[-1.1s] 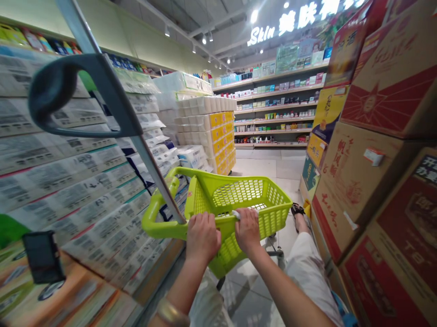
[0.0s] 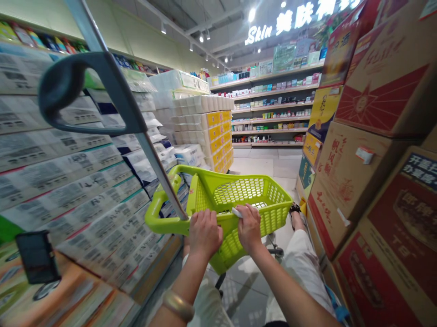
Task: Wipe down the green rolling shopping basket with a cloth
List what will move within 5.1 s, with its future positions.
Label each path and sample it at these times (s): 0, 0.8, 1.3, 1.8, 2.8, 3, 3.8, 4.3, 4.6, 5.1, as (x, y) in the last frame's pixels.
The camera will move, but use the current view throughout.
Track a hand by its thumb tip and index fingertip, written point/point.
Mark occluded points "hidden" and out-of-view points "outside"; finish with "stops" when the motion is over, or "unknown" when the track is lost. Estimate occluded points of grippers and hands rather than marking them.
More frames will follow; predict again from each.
small white cloth: (238, 213) (232, 211) (231, 212) (228, 212) (224, 215) (237, 213) (223, 214) (228, 214) (226, 213) (222, 215)
right hand: (243, 218)/(235, 209) (235, 211)/(230, 210) (232, 215)/(227, 209) (231, 214)/(228, 212) (221, 217)/(220, 213) (235, 214)/(234, 210) (223, 215)/(221, 212) (228, 215)/(225, 212) (227, 216)/(224, 213) (222, 216)/(219, 214)

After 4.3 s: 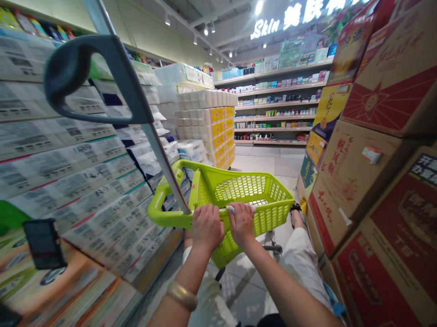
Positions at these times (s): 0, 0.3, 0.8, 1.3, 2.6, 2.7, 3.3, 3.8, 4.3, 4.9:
small white cloth: (231, 209) (229, 208) (225, 210) (224, 210) (262, 204) (264, 204) (277, 214) (277, 228) (243, 216) (245, 220)
left hand: (218, 220)/(219, 217) (217, 221)/(217, 216) (217, 220)/(218, 217) (218, 219)/(218, 217) (213, 217)/(214, 211) (212, 214)/(212, 209) (208, 212)/(210, 197) (241, 224)/(242, 210) (235, 212)/(233, 209) (229, 209)/(227, 208)
right hand: (230, 210)/(228, 208) (229, 211)/(227, 208) (224, 211)/(221, 209) (225, 210)/(222, 208) (260, 203)/(258, 202) (263, 203)/(261, 202) (275, 214)/(274, 209) (282, 234)/(275, 221) (247, 222)/(243, 216) (249, 225)/(246, 221)

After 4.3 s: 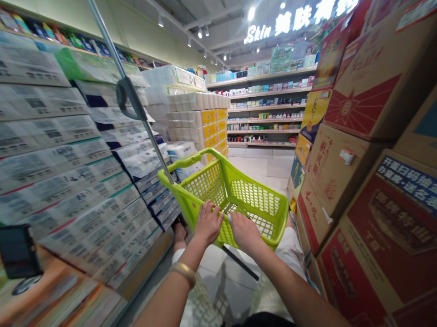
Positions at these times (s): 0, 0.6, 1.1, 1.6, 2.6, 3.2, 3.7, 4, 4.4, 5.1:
green rolling shopping basket: (227, 198) (224, 198) (218, 200) stops
small white cloth: (230, 218) (232, 222) (220, 232) (211, 226) (218, 234) (219, 238) (224, 245) (210, 231) (223, 241) (223, 241)
left hand: (221, 214)/(221, 211) (216, 211)/(215, 211) (202, 213)/(202, 214) stops
right hand: (233, 224)/(230, 217) (235, 226)/(233, 223) (223, 240)/(221, 235) (214, 232)/(212, 228) (223, 242)/(219, 235) (223, 245)/(219, 236) (228, 251)/(224, 240) (214, 236)/(211, 231) (227, 249)/(222, 237) (228, 250)/(223, 239)

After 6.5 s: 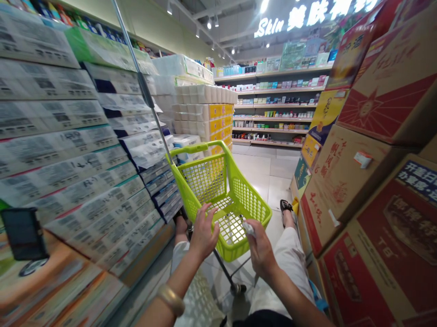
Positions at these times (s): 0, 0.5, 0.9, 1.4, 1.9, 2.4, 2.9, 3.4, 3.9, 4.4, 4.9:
small white cloth: (248, 228) (248, 230) (263, 222) (259, 224) (255, 228) (254, 229) (254, 229) (238, 239) (232, 246) (225, 251) (229, 247)
left hand: (216, 223)/(218, 210) (227, 255)/(230, 235) (229, 254)/(232, 238) (227, 255)/(230, 240) (225, 256)/(230, 241) (222, 255)/(226, 241) (222, 255)/(225, 244) (222, 253)/(225, 242) stops
right hand: (250, 235)/(244, 223) (236, 252)/(225, 239) (256, 238)/(248, 229) (254, 234)/(247, 227) (252, 235)/(245, 228) (251, 234)/(245, 228) (252, 232)/(247, 228) (240, 241)/(235, 237) (227, 254)/(227, 245) (226, 255)/(218, 245) (228, 249)/(222, 243)

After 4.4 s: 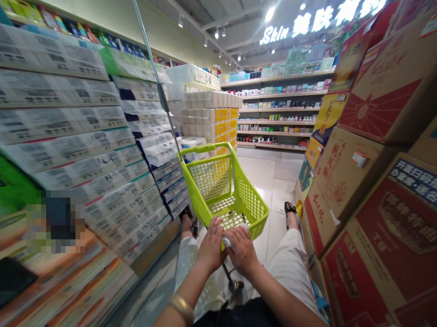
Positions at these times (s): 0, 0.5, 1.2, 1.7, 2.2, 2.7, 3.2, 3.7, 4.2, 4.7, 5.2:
small white cloth: (227, 241) (231, 237) (234, 233) (232, 235) (235, 235) (234, 232) (253, 221) (251, 221) (255, 221) (243, 228) (250, 230)
left hand: (224, 246)/(227, 231) (225, 243)/(226, 231) (224, 244)/(226, 233) (224, 243)/(225, 233) (225, 242)/(226, 232) (224, 243)/(227, 232) (225, 242)/(227, 233) (224, 243)/(226, 235) (224, 244)/(226, 236) (225, 243)/(227, 234) (218, 247)/(221, 237)
right hand: (228, 244)/(221, 235) (230, 239)/(225, 233) (235, 236)/(230, 230) (228, 239)/(227, 235) (231, 240)/(228, 237) (232, 232)/(230, 232) (243, 225)/(241, 226) (248, 221)/(247, 224) (253, 219)/(253, 223) (242, 226)/(242, 228) (249, 228)/(249, 232)

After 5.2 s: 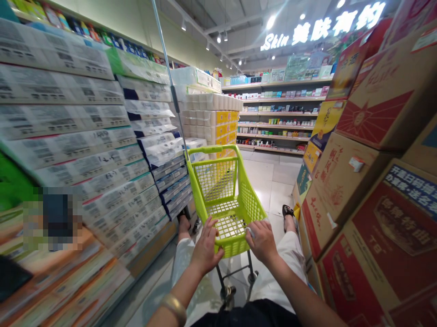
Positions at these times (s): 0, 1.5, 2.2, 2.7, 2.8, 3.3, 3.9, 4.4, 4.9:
green rolling shopping basket: (223, 195) (237, 192) (238, 193) (235, 193) stops
small white cloth: (249, 232) (222, 230) (233, 233) (233, 232) (233, 235) (232, 236) (232, 238) (232, 236) (234, 235)
left hand: (217, 248)/(220, 238) (216, 231)/(221, 216) (227, 245)/(224, 242) (227, 247)/(223, 245) (226, 247)/(223, 244) (227, 249)/(224, 245) stops
right hand: (248, 229)/(248, 233) (220, 243)/(214, 238) (226, 241)/(224, 240) (227, 239)/(225, 239) (226, 241)/(224, 242) (225, 244)/(223, 244) (227, 243)/(225, 243) (226, 244)/(224, 245) (229, 239)/(226, 239)

